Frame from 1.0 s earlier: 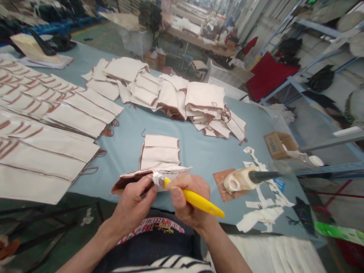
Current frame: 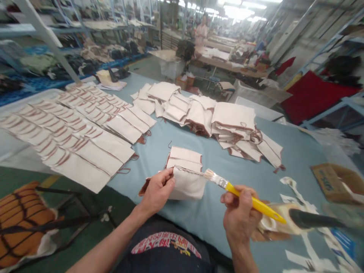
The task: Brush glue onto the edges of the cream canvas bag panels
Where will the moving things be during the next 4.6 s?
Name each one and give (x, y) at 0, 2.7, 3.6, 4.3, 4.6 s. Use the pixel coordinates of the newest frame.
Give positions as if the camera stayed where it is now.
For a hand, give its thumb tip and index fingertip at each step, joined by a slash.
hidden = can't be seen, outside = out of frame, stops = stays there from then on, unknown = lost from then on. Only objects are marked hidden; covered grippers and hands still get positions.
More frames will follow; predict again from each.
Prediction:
yellow-handled glue brush: (242, 196) hidden (205, 174) (239, 197) (241, 192)
cream canvas bag panel with brown trim: (181, 184) hidden hidden (139, 124) (139, 124)
cream canvas bag panel with brown trim: (185, 160) (185, 160) (185, 160) (188, 166) (188, 172)

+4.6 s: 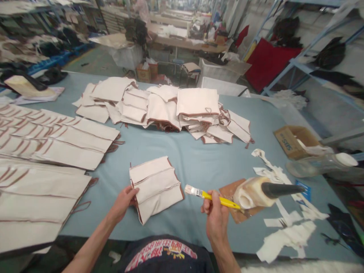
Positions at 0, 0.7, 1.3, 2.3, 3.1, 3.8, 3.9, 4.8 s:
yellow-handled glue brush: (212, 198) (222, 216) (216, 217) (194, 228) (182, 224) (188, 249) (187, 249) (195, 263)
cream canvas bag panel with brown trim: (156, 188) (153, 208) (135, 215) (121, 244) (142, 237) (147, 229) (147, 223) (146, 223)
left hand: (140, 189)/(141, 195) (178, 189)/(178, 182) (143, 182)/(145, 182) (128, 224)/(135, 216) (140, 241)/(145, 243) (144, 241)/(142, 260) (145, 239)/(145, 255) (143, 237)/(148, 246)
right hand: (215, 191)/(207, 195) (229, 210)/(219, 212) (222, 211)/(214, 212) (199, 220)/(190, 219) (185, 215)/(178, 219) (185, 236)/(179, 242) (182, 241)/(176, 247) (182, 249)/(175, 261)

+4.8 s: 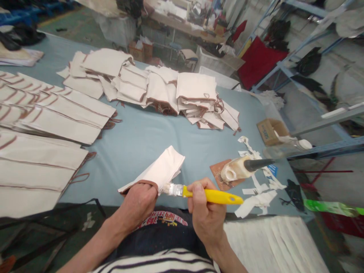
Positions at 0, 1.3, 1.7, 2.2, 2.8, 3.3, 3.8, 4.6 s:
yellow-handled glue brush: (200, 193) (194, 199) (195, 189) (196, 186) (182, 188) (190, 184) (194, 183) (209, 173)
cream canvas bag panel with brown trim: (159, 171) (164, 173) (164, 173) (163, 176) (161, 176) (168, 175) (170, 173) (174, 188)
left hand: (150, 192)/(154, 198) (156, 193)/(159, 203) (156, 193)/(159, 203) (157, 194)/(160, 203) (153, 198)/(159, 205) (160, 193)/(158, 207) (161, 192)/(161, 205) (167, 181)/(170, 177)
right hand: (191, 185)/(184, 196) (192, 183)/(186, 193) (193, 184)/(187, 194) (187, 176)/(185, 191) (181, 174)/(178, 189) (191, 170)/(187, 184) (195, 171)/(190, 183) (215, 162)/(206, 172)

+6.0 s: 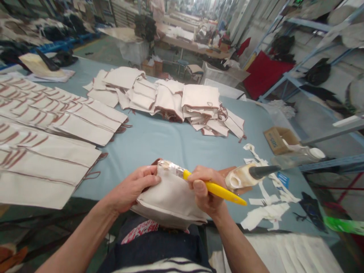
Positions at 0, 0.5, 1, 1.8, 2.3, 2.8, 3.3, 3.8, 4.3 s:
yellow-handled glue brush: (199, 182) (195, 178) (191, 160) (209, 151) (187, 183) (200, 177) (189, 186) (185, 170) (187, 155)
cream canvas bag panel with brown trim: (169, 197) (169, 188) (167, 178) (171, 173) (168, 174) (167, 174) (166, 175) (164, 171) (170, 181)
left hand: (167, 180)/(169, 181) (168, 174)/(170, 176) (169, 169)/(171, 172) (163, 182)/(163, 195) (161, 182)/(160, 194) unknown
right hand: (190, 177)/(184, 185) (188, 173)/(184, 180) (187, 159)/(183, 156) (206, 146)/(201, 148) (187, 175)/(177, 184) (197, 173)/(186, 183) (189, 175)/(181, 186) (193, 159)/(186, 172) (190, 146)/(183, 159)

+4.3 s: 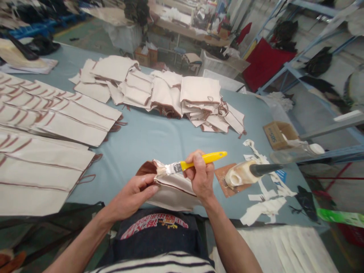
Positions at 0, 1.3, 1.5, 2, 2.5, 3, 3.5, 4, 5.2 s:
yellow-handled glue brush: (191, 163) (190, 196) (185, 194) (186, 167) (198, 182) (196, 184) (190, 186) (207, 176) (200, 176)
cream canvas bag panel with brown trim: (172, 190) (166, 188) (166, 187) (155, 169) (167, 182) (162, 182) (165, 187) hidden (174, 190)
left hand: (161, 187)/(166, 190) (169, 181)/(171, 184) (166, 177)/(170, 179) (163, 174)/(159, 182) (161, 173)/(155, 181) (164, 179)/(160, 189) (166, 183)/(161, 190) unknown
right hand: (195, 154)/(186, 166) (179, 194)/(171, 194) (173, 193)/(167, 191) (183, 161)/(176, 165) (191, 178)/(183, 181) (186, 178)/(181, 183) (182, 180)/(177, 187) (200, 175)/(195, 170) (200, 171)/(197, 180)

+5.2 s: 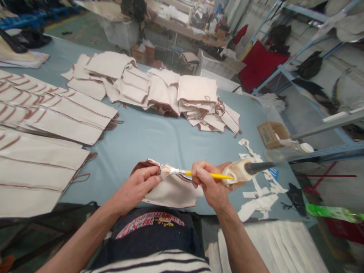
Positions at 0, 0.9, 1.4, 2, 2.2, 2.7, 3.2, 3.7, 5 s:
yellow-handled glue brush: (196, 174) (205, 168) (195, 169) (192, 162) (206, 159) (200, 158) (198, 183) (193, 190) (197, 191)
cream canvas bag panel with brown trim: (171, 188) (170, 192) (171, 191) (171, 187) (177, 180) (171, 187) (167, 178) (164, 176) (163, 173)
left hand: (166, 177)/(166, 184) (164, 182)/(162, 189) (167, 184)/(167, 186) (159, 169)/(163, 179) (157, 178)/(161, 180) (161, 188)/(156, 199) (160, 185)/(159, 198) (157, 186)/(154, 200) (159, 186)/(159, 198)
right hand: (196, 168)/(193, 177) (196, 165)/(190, 167) (190, 168)/(185, 170) (189, 159)/(184, 158) (202, 154)/(195, 156) (201, 155)/(193, 156) (198, 175)/(188, 183) (191, 183)/(182, 189) (189, 190)/(182, 194)

